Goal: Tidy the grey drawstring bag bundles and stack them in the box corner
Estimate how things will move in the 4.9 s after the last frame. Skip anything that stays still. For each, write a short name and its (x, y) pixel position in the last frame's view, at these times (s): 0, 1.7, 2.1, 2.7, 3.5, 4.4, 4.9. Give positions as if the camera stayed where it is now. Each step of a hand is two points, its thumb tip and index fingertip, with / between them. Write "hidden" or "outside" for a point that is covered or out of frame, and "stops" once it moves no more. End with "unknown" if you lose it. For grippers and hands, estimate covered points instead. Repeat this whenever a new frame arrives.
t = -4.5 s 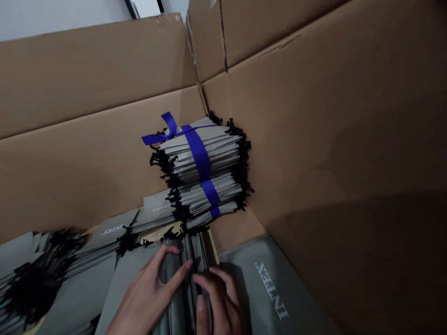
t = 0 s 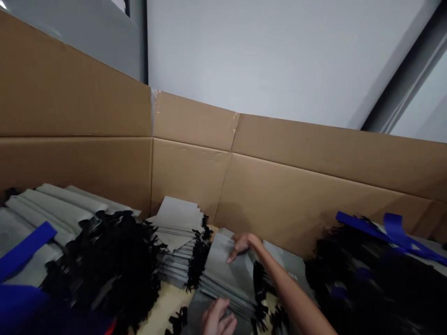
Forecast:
right hand: (225, 246)/(228, 243) outside outside outside outside outside outside

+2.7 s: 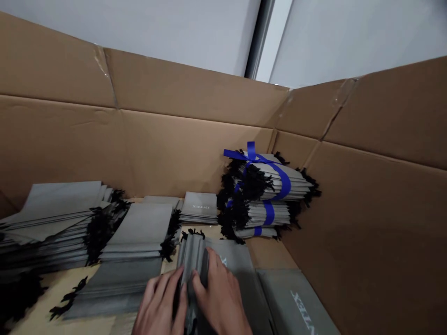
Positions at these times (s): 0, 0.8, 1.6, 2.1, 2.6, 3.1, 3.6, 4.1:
left hand: (181, 290)/(188, 272) (193, 291)/(199, 270) (192, 300)/(192, 274) (198, 305)/(200, 272) (212, 302)/(219, 280) (192, 305)/(195, 282) (207, 302)/(209, 275) (178, 300)/(182, 278)
right hand: (199, 273)/(203, 249) (215, 271)/(221, 261) (212, 273)/(221, 259) (215, 275)/(221, 260) unknown

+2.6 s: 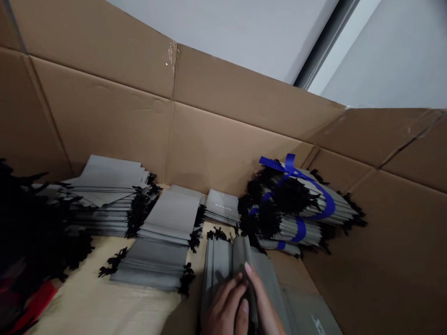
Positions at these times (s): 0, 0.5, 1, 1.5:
left hand: (241, 300)/(247, 281) (221, 298)/(224, 276) (236, 299)/(235, 273) (208, 288)/(211, 269)

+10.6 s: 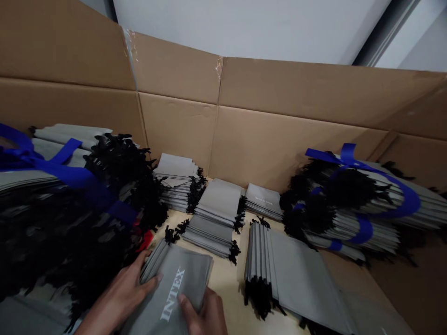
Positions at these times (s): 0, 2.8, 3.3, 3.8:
large stack of grey drawstring bags: (290, 274) (287, 265) (284, 262) (281, 259)
stack of grey INTEX drawstring bags: (170, 293) (186, 253) stops
left hand: (157, 272)/(154, 254) (331, 308)/(335, 314) unknown

